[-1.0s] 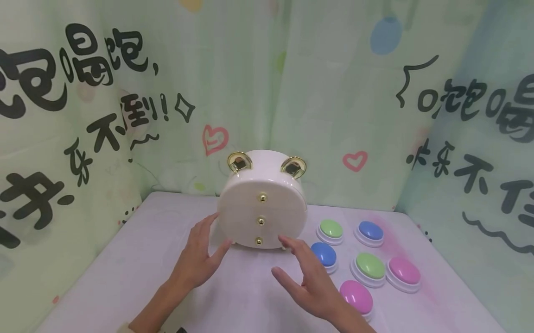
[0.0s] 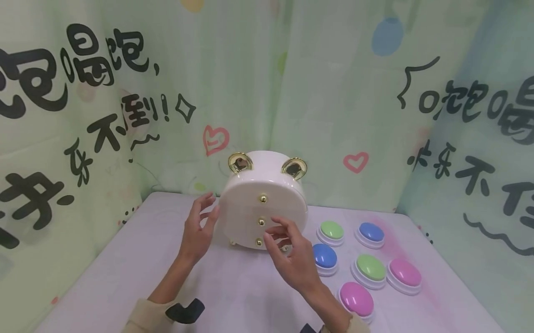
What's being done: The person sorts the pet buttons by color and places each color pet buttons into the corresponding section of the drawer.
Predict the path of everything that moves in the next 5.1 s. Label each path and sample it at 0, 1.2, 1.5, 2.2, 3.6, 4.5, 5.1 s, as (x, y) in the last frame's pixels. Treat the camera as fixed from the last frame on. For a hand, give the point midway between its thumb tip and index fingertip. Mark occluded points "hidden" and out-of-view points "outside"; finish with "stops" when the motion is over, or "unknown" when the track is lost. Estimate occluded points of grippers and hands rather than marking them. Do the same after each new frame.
white drawer with gold knob: (264, 197) (264, 197) (264, 197) (263, 198) (263, 207) (263, 214) (263, 215)
right hand: (274, 227) (272, 205) (271, 203) (270, 200) (270, 216) (270, 227) (270, 229)

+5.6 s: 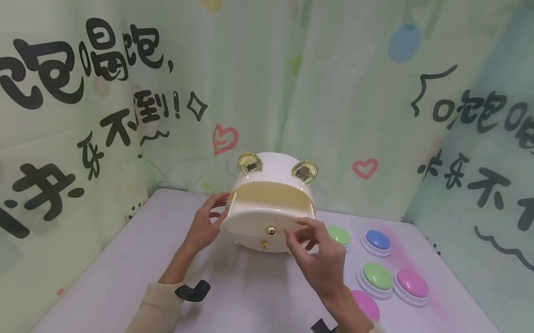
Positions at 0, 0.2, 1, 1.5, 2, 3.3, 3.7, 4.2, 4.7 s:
right hand: (299, 224) (312, 220) (350, 213) (353, 221) (348, 227) (346, 232) stops

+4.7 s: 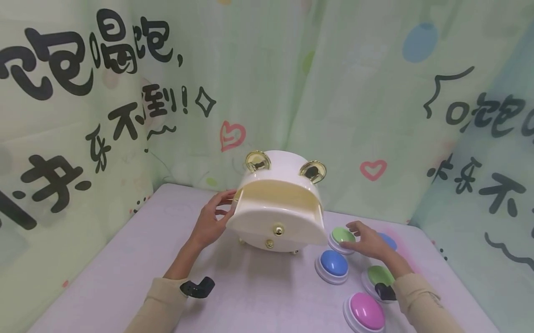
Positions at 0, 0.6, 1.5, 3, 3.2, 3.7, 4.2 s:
green pet button with white base: (342, 240) (342, 240) (342, 240) (343, 241) (343, 241) (345, 238) (351, 230)

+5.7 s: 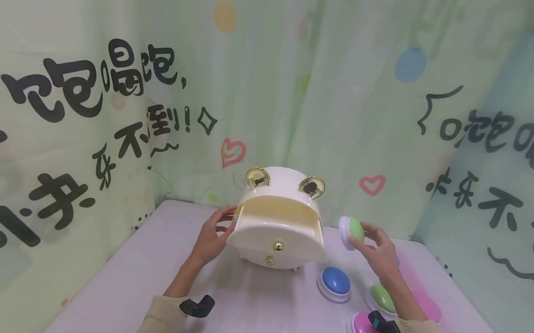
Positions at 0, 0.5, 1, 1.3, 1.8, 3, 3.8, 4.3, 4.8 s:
green pet button with white base: (351, 233) (349, 228) (345, 223) (344, 223) (339, 222) (326, 219) (317, 216) stops
right hand: (361, 228) (359, 224) (355, 220) (353, 221) (349, 222) (335, 219) (326, 216) stops

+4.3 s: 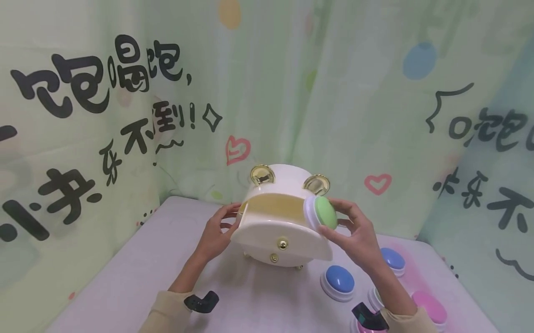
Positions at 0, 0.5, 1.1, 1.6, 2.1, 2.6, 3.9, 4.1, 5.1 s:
green pet button with white base: (320, 214) (320, 215) (317, 218) (305, 225) stops
right hand: (330, 212) (330, 216) (326, 217) (327, 217) (331, 218) (335, 221) (357, 235) (358, 237) (358, 251)

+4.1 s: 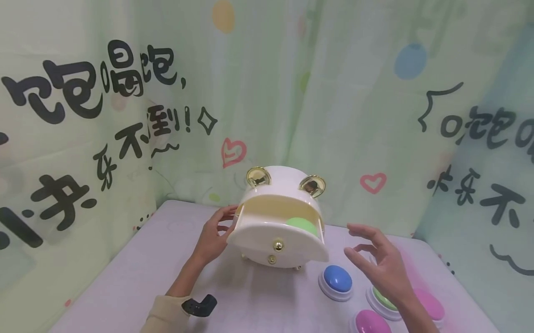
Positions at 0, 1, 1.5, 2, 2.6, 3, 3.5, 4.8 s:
right hand: (353, 237) (354, 250) (368, 253) (378, 256) (381, 262) (382, 266) (383, 271) (385, 282)

